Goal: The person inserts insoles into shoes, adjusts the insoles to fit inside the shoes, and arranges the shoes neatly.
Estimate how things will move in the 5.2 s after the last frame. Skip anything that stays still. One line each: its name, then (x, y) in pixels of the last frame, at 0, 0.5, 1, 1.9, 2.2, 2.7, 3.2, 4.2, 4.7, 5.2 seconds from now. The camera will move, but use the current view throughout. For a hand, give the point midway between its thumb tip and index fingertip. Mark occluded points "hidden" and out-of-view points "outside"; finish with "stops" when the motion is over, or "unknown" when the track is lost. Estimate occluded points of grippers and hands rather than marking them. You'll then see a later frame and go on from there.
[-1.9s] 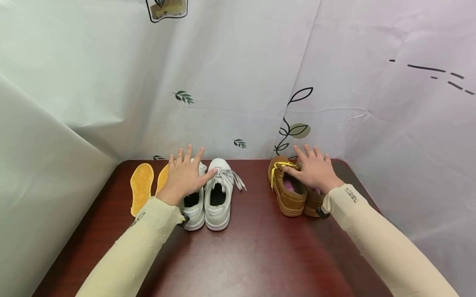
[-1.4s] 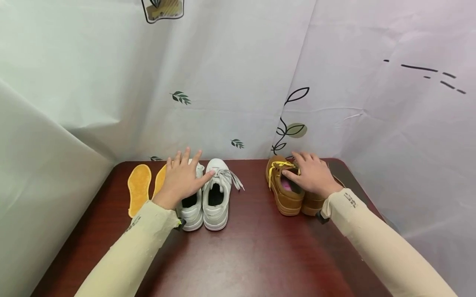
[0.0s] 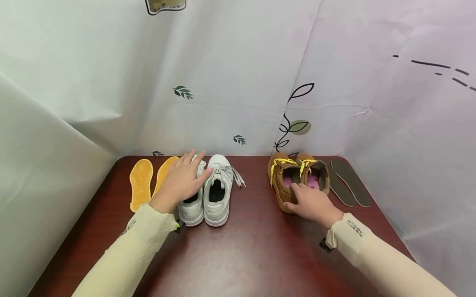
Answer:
brown shoe with yellow laces: (284, 181) (284, 182) (283, 182) (286, 179) (285, 176) (276, 181) (267, 196) (256, 220) stops
left hand: (203, 160) (211, 166) (217, 167) (251, 166) (258, 166) (261, 175) (250, 192) (244, 218) (247, 210) (245, 203)
right hand: (287, 200) (289, 201) (288, 202) (292, 204) (290, 203) (278, 216) (267, 239) (257, 263) stops

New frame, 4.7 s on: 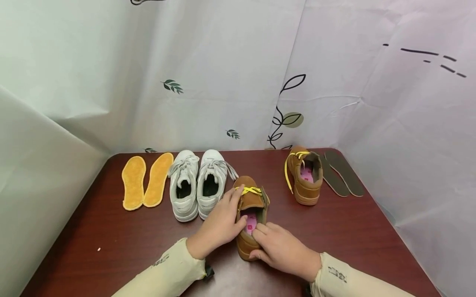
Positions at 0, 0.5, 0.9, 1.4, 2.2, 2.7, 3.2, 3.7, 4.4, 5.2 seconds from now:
right hand: (249, 253) (251, 254) (250, 254) (251, 254) (270, 215) (330, 161) (346, 173) (347, 179) (345, 177) (342, 183)

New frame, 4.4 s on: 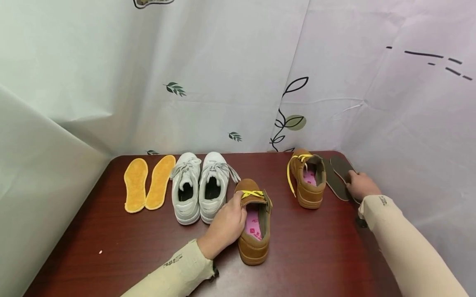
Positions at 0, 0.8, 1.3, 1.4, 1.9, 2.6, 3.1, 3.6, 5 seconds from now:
dark olive insole: (347, 174) (346, 180) (347, 183) (348, 183) (350, 181) (347, 172) (321, 175) (292, 212) (266, 239)
right hand: (349, 180) (346, 186) (347, 186) (348, 188) (352, 185) (349, 173) (322, 175) (295, 206) (261, 233)

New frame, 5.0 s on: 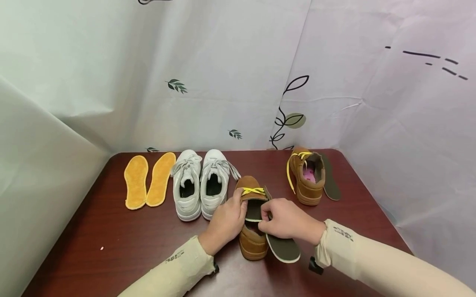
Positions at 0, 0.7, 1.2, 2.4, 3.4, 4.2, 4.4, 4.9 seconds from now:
dark olive insole: (272, 231) (272, 234) (266, 225) (259, 220) (256, 215) stops
right hand: (263, 228) (269, 236) (261, 228) (256, 226) (256, 230) (255, 231) stops

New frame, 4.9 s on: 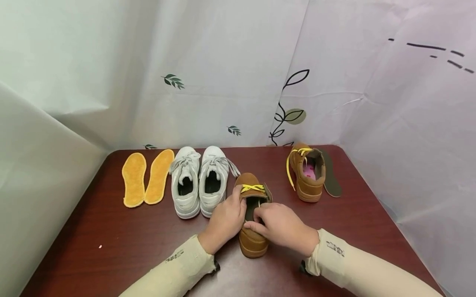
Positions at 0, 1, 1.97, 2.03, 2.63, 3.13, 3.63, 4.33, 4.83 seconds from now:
dark olive insole: (253, 211) (256, 213) hidden hidden hidden hidden (255, 223) (253, 206) (256, 211)
right hand: (252, 228) (258, 226) (248, 211) (248, 209) (246, 205) (240, 205) (240, 207) (250, 228) (260, 238)

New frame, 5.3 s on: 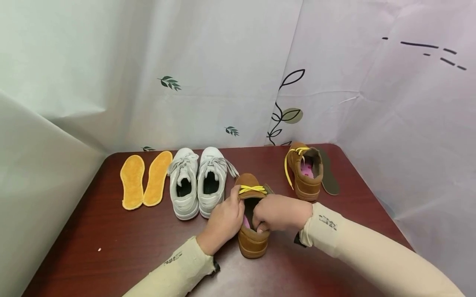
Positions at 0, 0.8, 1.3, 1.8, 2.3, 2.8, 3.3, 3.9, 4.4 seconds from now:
dark olive insole: (252, 211) (253, 208) (255, 206) (258, 225) (258, 225) (260, 225) (255, 218) (265, 221) (272, 222)
right hand: (260, 234) (257, 230) (261, 209) (260, 223) (248, 225) (253, 227) (257, 227) (262, 224) (268, 224)

